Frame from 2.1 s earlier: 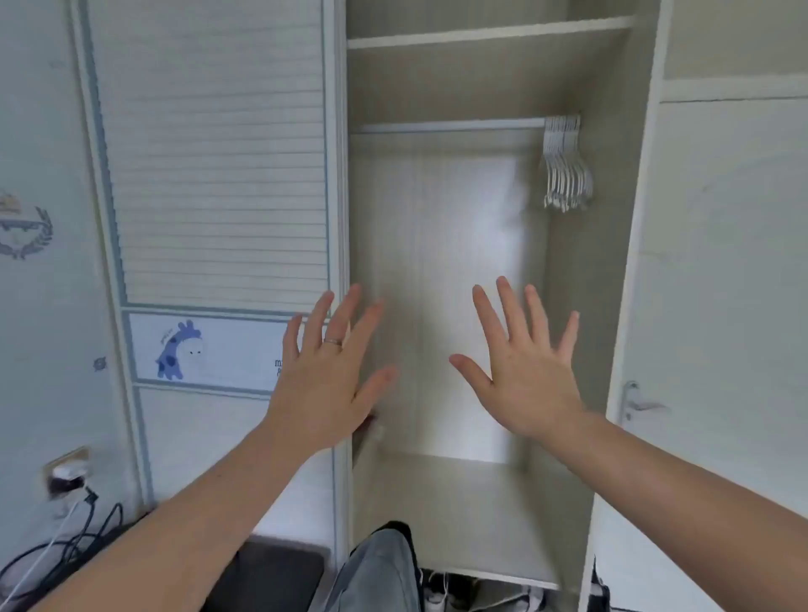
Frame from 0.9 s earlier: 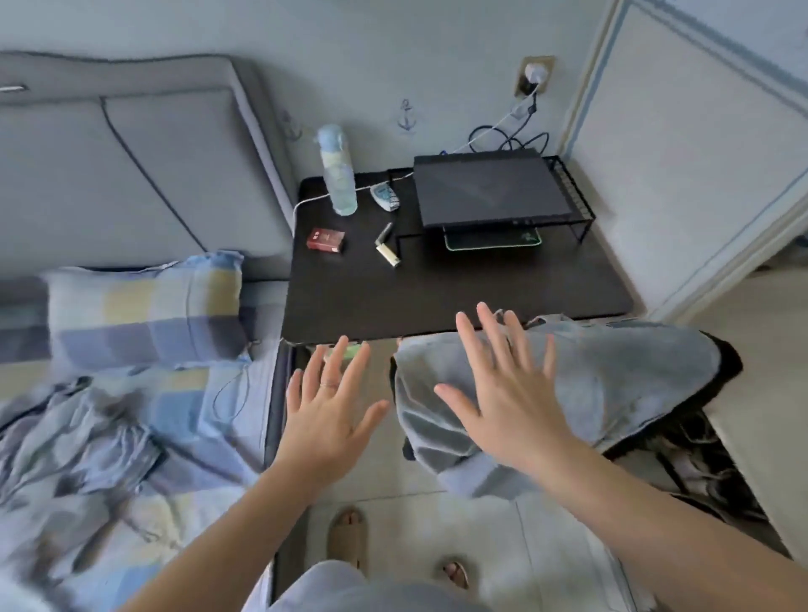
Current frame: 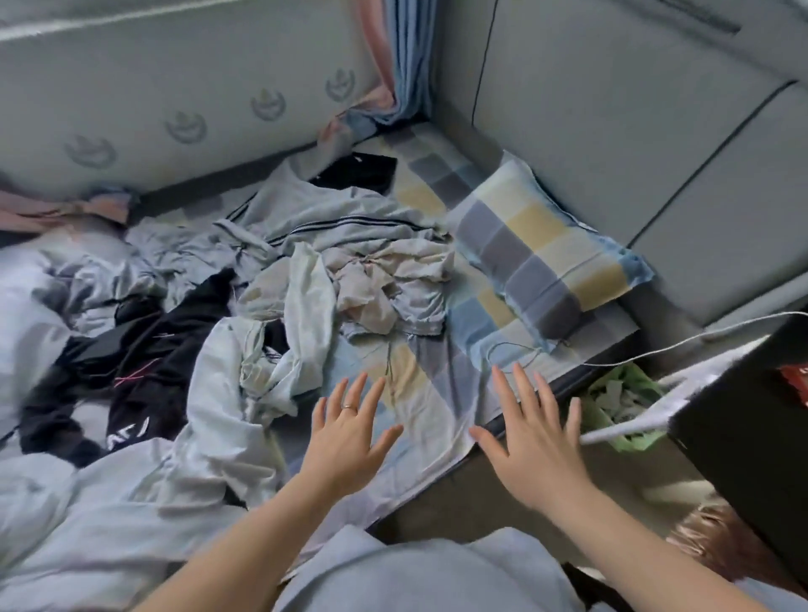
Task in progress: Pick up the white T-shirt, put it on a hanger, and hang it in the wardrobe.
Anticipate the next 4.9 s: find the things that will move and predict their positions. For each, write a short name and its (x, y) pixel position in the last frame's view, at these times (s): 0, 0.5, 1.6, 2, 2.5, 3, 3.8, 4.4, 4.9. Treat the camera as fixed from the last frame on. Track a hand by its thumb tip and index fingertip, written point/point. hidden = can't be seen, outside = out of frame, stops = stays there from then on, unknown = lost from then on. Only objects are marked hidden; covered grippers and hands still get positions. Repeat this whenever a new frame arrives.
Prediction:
white long-sleeved shirt with red neck label: (259, 366) (259, 366) (248, 385) (258, 393) (299, 389) (343, 336) (374, 235) (382, 246) (392, 274)
left hand: (397, 422)/(381, 373) (332, 415)/(307, 403) (262, 424)/(256, 415) (287, 447)/(288, 442) (320, 449)/(327, 445) (276, 323)/(291, 316) (239, 99)/(274, 108) (319, 92)/(327, 98) (289, 137)/(301, 139)
right hand: (474, 420)/(502, 363) (374, 370)/(375, 331) (284, 396)/(280, 388) (316, 396)/(319, 395) (359, 384)/(372, 384) (382, 279)/(400, 284) (380, 112)/(384, 125) (379, 200)/(381, 199) (426, 245)/(437, 259)

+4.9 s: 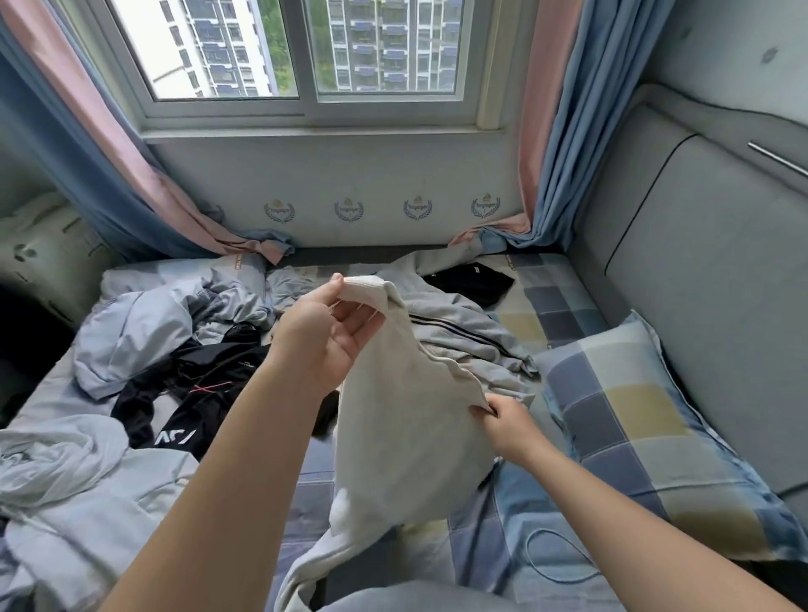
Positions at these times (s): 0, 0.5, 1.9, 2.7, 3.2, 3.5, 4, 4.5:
white long-sleeved shirt with red neck label: (404, 429) (445, 464) (445, 437) (464, 465) (419, 478) (440, 440) (460, 448) (511, 493)
left hand: (343, 278)/(361, 279) (455, 417)/(447, 360) (393, 370)/(377, 361) (444, 383)/(453, 405) (417, 317)/(433, 336) (430, 310)/(449, 325) (426, 336)/(434, 330) (527, 491)/(493, 412)
right hand: (466, 407)/(473, 426) (451, 360)/(461, 381) (508, 384)/(511, 379) (534, 325)/(527, 310) (428, 443)/(451, 403) (461, 422)/(469, 402) (554, 416)/(564, 438) (521, 381)/(507, 394)

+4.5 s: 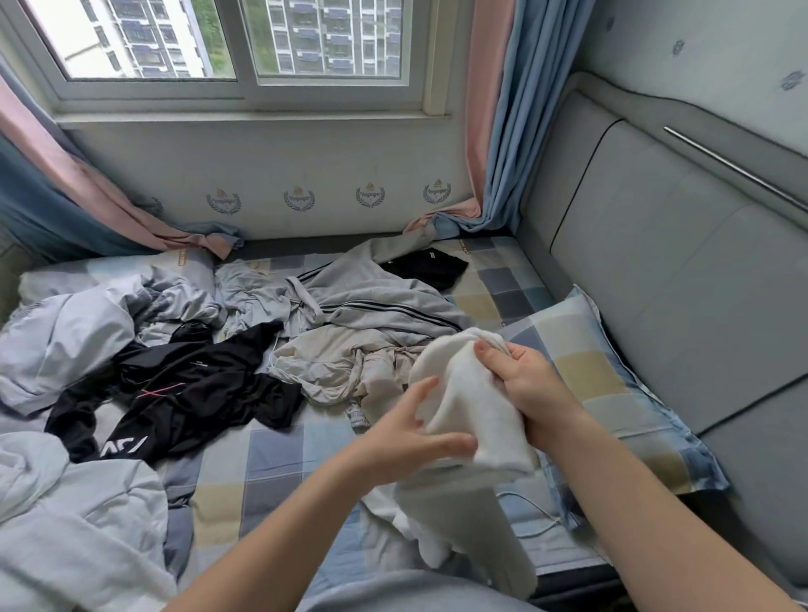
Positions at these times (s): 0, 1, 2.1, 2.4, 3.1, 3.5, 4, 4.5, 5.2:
white long-sleeved shirt with red neck label: (467, 448) (388, 406) (455, 461) (441, 434) (412, 462) (382, 450) (370, 485) outside hidden
left hand: (481, 442)/(449, 378) (349, 309)/(365, 318) (447, 409)/(422, 419) (383, 388)/(373, 375) (388, 314)/(379, 343) (321, 343)/(315, 363) (322, 350)/(310, 376) (337, 540)/(298, 562) unknown
right hand: (472, 344)/(460, 358) (418, 446)/(413, 402) (505, 323)/(487, 365) (506, 321)/(500, 363) (464, 405)/(467, 408) (508, 382)/(505, 396) (512, 430)/(526, 462) outside unknown

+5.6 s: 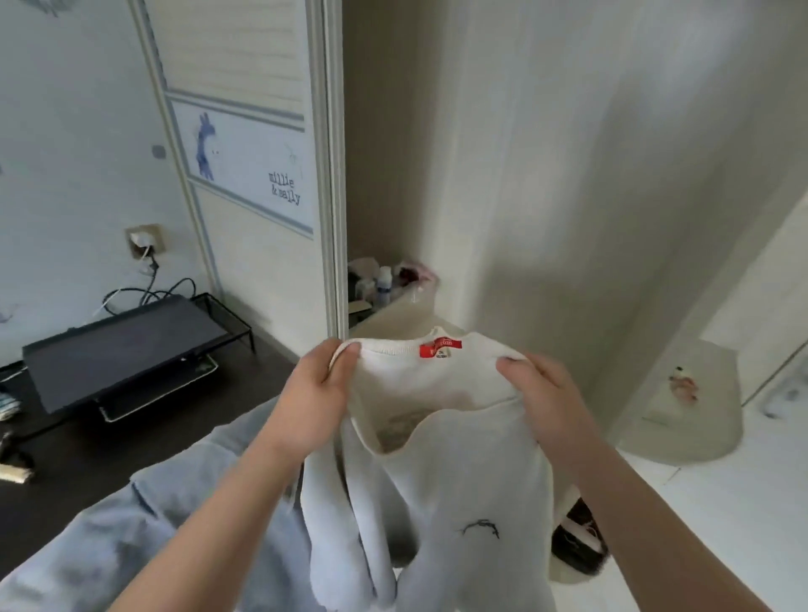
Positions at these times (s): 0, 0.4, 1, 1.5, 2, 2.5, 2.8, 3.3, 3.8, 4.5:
white long-sleeved shirt with red neck label: (429, 492) (463, 269) (516, 67) outside outside outside (481, 31) outside (372, 84) outside
left hand: (354, 343)/(346, 376) (421, 132)/(415, 164) outside outside outside outside outside outside unknown
right hand: (499, 367)/(486, 389) (545, 150)/(527, 170) outside outside outside outside outside outside unknown

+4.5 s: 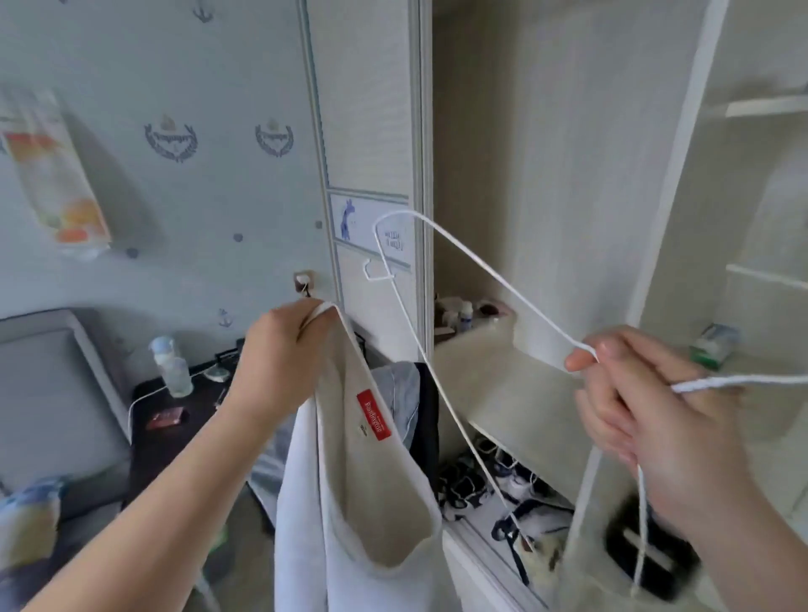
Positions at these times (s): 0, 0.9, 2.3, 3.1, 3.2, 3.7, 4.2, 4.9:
white long-sleeved shirt with red neck label: (360, 505) outside outside outside outside outside outside outside
white wire hanger: (543, 391) outside outside outside (428, 576) (435, 515) (401, 533) (389, 561)
left hand: (324, 308)/(305, 342) (379, 542)/(347, 584) outside (414, 594)/outside (390, 567)/outside (395, 520)/(401, 551) (372, 518)/(380, 511) (373, 538)/(385, 546)
right hand: (608, 339)/(569, 372) outside outside (544, 582)/(549, 514) (568, 554)/(585, 500) outside/(439, 602) outside (558, 557)/(570, 558)

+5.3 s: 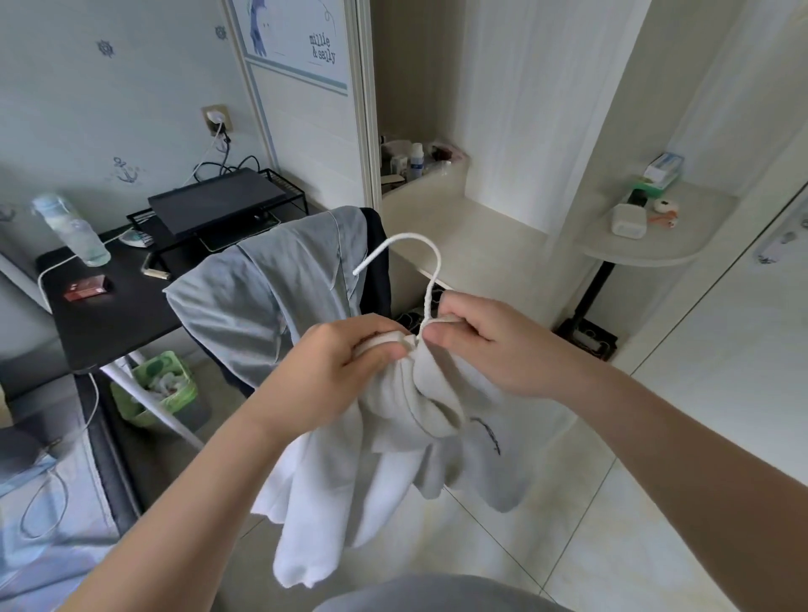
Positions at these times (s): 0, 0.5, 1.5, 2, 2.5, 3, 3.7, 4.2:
white long-sleeved shirt with red neck label: (385, 448) (453, 450) (422, 481) (407, 505) (424, 475) (412, 460) (412, 483) (389, 478)
white wire hanger: (420, 360) (482, 361) (471, 407) (456, 424) (472, 417) (464, 419) (442, 408) (398, 386)
left hand: (402, 348)/(411, 343) (298, 323)/(316, 327) (347, 366)/(370, 371) (403, 394)/(427, 394) (314, 407)/(331, 372) (281, 358)/(310, 349) (358, 385)/(357, 397) (302, 379)/(306, 387)
right hand: (424, 332)/(460, 342) (480, 329)/(467, 341) (473, 382)/(467, 413) (431, 410)/(434, 401) (458, 394)/(458, 408) (454, 398)/(455, 413) (434, 398)/(442, 392) (464, 381)/(483, 411)

